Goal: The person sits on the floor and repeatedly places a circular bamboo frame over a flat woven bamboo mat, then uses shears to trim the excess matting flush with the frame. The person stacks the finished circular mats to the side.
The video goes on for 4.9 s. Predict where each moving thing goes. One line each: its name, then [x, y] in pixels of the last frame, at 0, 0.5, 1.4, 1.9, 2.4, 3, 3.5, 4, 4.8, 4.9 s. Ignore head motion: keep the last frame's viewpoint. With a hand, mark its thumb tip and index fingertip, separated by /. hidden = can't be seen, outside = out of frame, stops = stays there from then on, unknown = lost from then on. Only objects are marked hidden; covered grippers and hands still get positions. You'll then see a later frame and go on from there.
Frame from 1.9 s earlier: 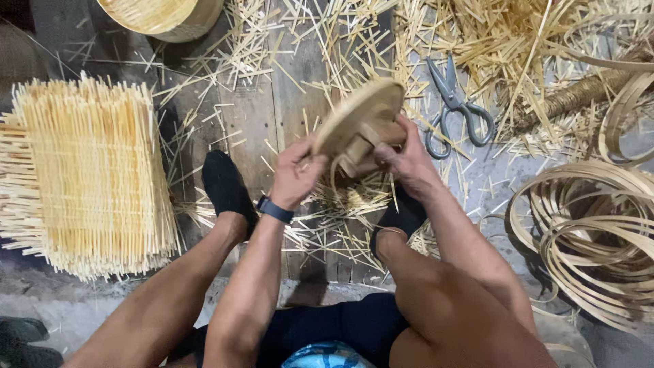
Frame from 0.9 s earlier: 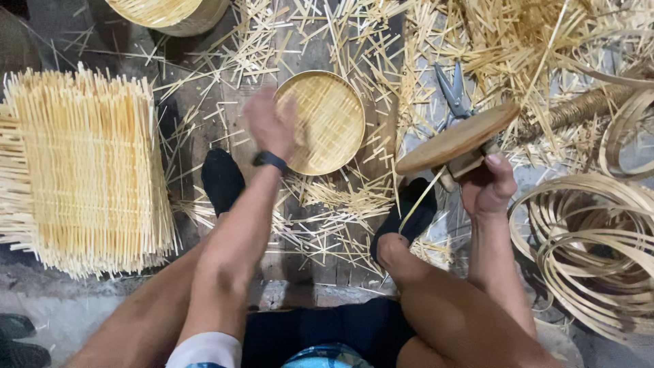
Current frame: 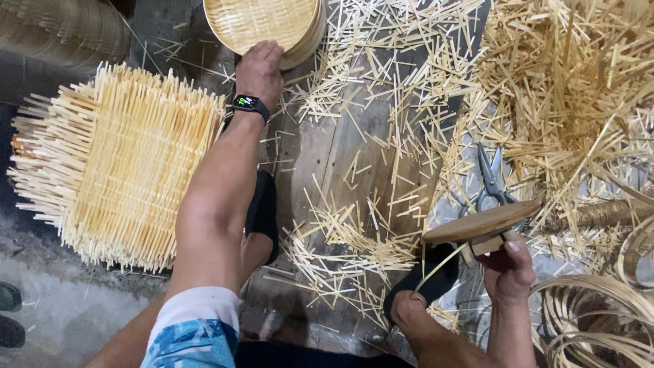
round wooden mold with handle: [482, 225] [454, 210] [394, 168] [392, 167] [392, 179] hidden hidden hidden hidden hidden
round woven bamboo tray: [262, 14] [274, 30] stops
yellow woven bamboo mat: [145, 164] [145, 164] [149, 159] [155, 153] [276, 105] [395, 175] [388, 174] [399, 176] [406, 188] [406, 188]
circular bamboo hoop: hidden hidden hidden hidden hidden hidden outside outside [467, 185] [481, 157]
left hand: [270, 61]/[280, 47] [312, 96]/[307, 78] [215, 162]/[165, 137] [191, 169]/[167, 147] [297, 190]/[301, 162] [378, 202]/[374, 166] [374, 219]/[406, 194] [419, 203]/[429, 171] [382, 137]/[386, 160] [392, 156]/[398, 174]
right hand: [513, 246]/[497, 226] [489, 231]/[465, 198] [541, 201]/[591, 192] [421, 199]/[426, 186] [480, 204]/[457, 195] [438, 204]/[440, 194] [571, 191]/[596, 183] outside [591, 169]/[555, 185] [581, 172]/[542, 172]

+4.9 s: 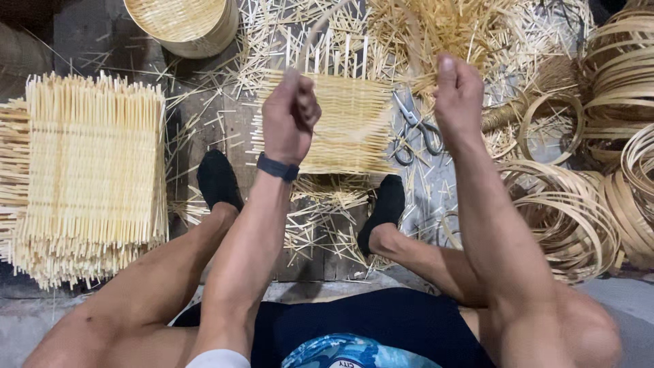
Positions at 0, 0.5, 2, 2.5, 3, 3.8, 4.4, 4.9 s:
circular bamboo hoop: [373, 66] [350, 130] [325, 123] [326, 127] [327, 128] [323, 135] [334, 127] [332, 126]
left hand: [305, 82]/[314, 98] [279, 76]/[297, 91] [280, 123]/[276, 110] [281, 130]/[274, 122] [281, 133]/[274, 125] [281, 121]/[274, 114] [330, 82]/[329, 80] [327, 78]/[323, 86]
right hand: [441, 59]/[420, 73] [424, 80]/[406, 103] [368, 124]/[371, 115] [368, 131]/[372, 123] [370, 133]/[373, 126] [364, 132]/[368, 122] [315, 161]/[318, 129] [345, 80]/[344, 80]

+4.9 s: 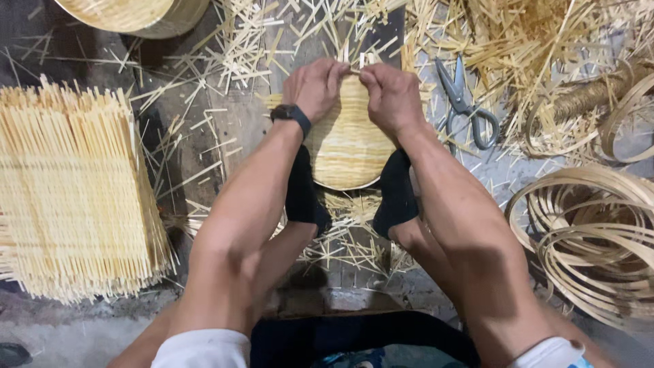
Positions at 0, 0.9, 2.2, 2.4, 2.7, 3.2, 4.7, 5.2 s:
round wooden mold with handle: hidden hidden [349, 137] [346, 125] [362, 117] [356, 130] [366, 148] [364, 148]
yellow woven bamboo mat: [347, 131] [354, 133] [350, 138] [346, 128] [360, 116] [354, 127] [363, 142] [359, 143]
metal shears: [462, 107] [462, 107] [445, 124] [441, 122] [448, 135] [505, 150] [422, 123] [428, 135]
left hand: [342, 66]/[338, 73] [334, 66]/[327, 80] [341, 153]/[311, 127] [370, 140]/[318, 103] [376, 152]/[344, 98] [379, 157]/[354, 102] [355, 170]/[368, 112] [369, 175]/[364, 121]
right hand: [365, 73]/[363, 71] [409, 70]/[399, 78] [440, 153]/[459, 134] [436, 162]/[452, 146] [439, 170]/[452, 154] [451, 171]/[453, 163] [426, 146]/[452, 128] [432, 148]/[447, 138]

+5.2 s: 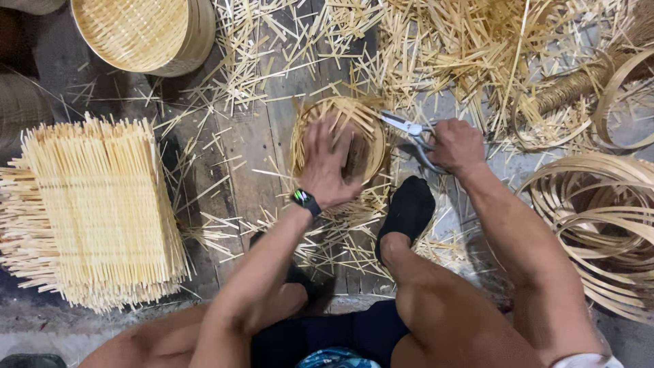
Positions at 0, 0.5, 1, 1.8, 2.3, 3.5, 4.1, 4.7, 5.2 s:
round wooden mold with handle: [347, 149] [347, 151] [350, 157] [340, 151] [341, 155] [341, 158] [339, 164] [345, 174] [347, 174]
yellow woven bamboo mat: [341, 145] [343, 148] [345, 154] [339, 149] [339, 152] [341, 158] [339, 164] [345, 170] [347, 171]
metal shears: [417, 131] [416, 126] [388, 122] [396, 132] [406, 126] [388, 130] [407, 136] [450, 111] [450, 111]
left hand: [357, 175]/[343, 123] [350, 178]/[332, 122] [338, 187]/[348, 127] [337, 179]/[338, 125] [338, 181]/[340, 126] [349, 189]/[341, 130] [342, 196]/[357, 143] [353, 134]/[340, 121] [342, 113]/[335, 111]
right hand: [425, 143]/[440, 131] [419, 142]/[441, 127] [409, 137]/[423, 118] [406, 137]/[424, 113] [417, 139]/[434, 113] [406, 144]/[419, 123] [407, 148]/[426, 135] [406, 162]/[418, 148] [385, 164]/[390, 164]

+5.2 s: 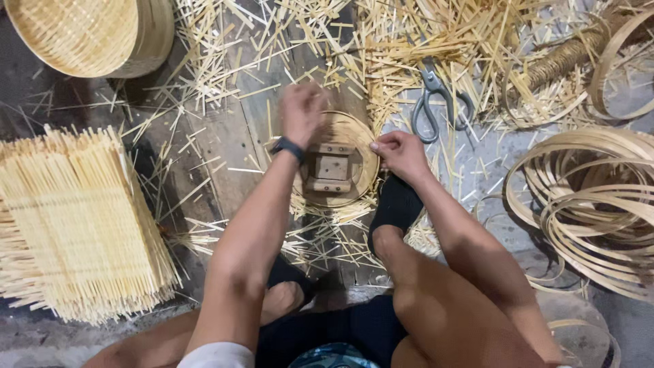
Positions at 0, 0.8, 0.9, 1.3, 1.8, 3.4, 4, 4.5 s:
round wooden mold with handle: [333, 162] [316, 146] [314, 145] [302, 140] [328, 156] [344, 166] [304, 161] [410, 124]
yellow woven bamboo mat: [333, 158] [333, 140] [332, 138] [322, 134] [333, 158] [340, 111] [305, 120] [282, 120]
left hand: [321, 98]/[314, 96] [300, 162]/[307, 158] [307, 170]/[312, 163] [293, 161]/[297, 160] [293, 155]/[297, 153] [319, 152]/[309, 124] [249, 98]/[265, 112] [320, 130]/[297, 107]
right hand: [371, 148]/[377, 147] [370, 160]/[366, 163] [365, 159]/[362, 162] [399, 131]/[410, 133] [443, 126]/[460, 103] [349, 174]/[392, 101] [369, 158]/[392, 95] [420, 136]/[463, 89]

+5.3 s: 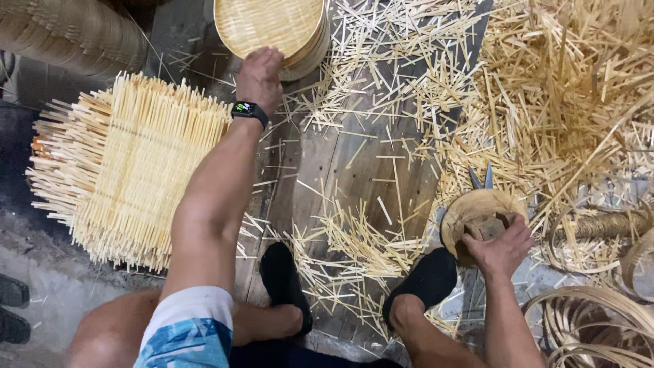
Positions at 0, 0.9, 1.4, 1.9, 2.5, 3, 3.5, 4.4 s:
round wooden mold with handle: [483, 226] [379, 189] [366, 222] [366, 222] hidden hidden hidden hidden
yellow woven bamboo mat: [269, 20] [281, 32] stops
pale woven bamboo mat: [149, 166] [149, 166] [165, 155] [312, 125] [398, 189] [391, 185] [387, 176] [426, 253]
left hand: [270, 71]/[281, 56] [359, 165]/[356, 153] [219, 179]/[181, 166] [333, 198]/[335, 173] [345, 183]/[319, 153] [344, 183]/[333, 167] [345, 173]/[322, 148] [389, 169]/[400, 190]
right hand: [465, 236]/[517, 215] [433, 197]/[420, 196] [436, 211]/[424, 217] [469, 212]/[441, 207] [442, 214]/[442, 200] [445, 216]/[447, 208] [560, 244]/[566, 241] [636, 256]/[574, 257]

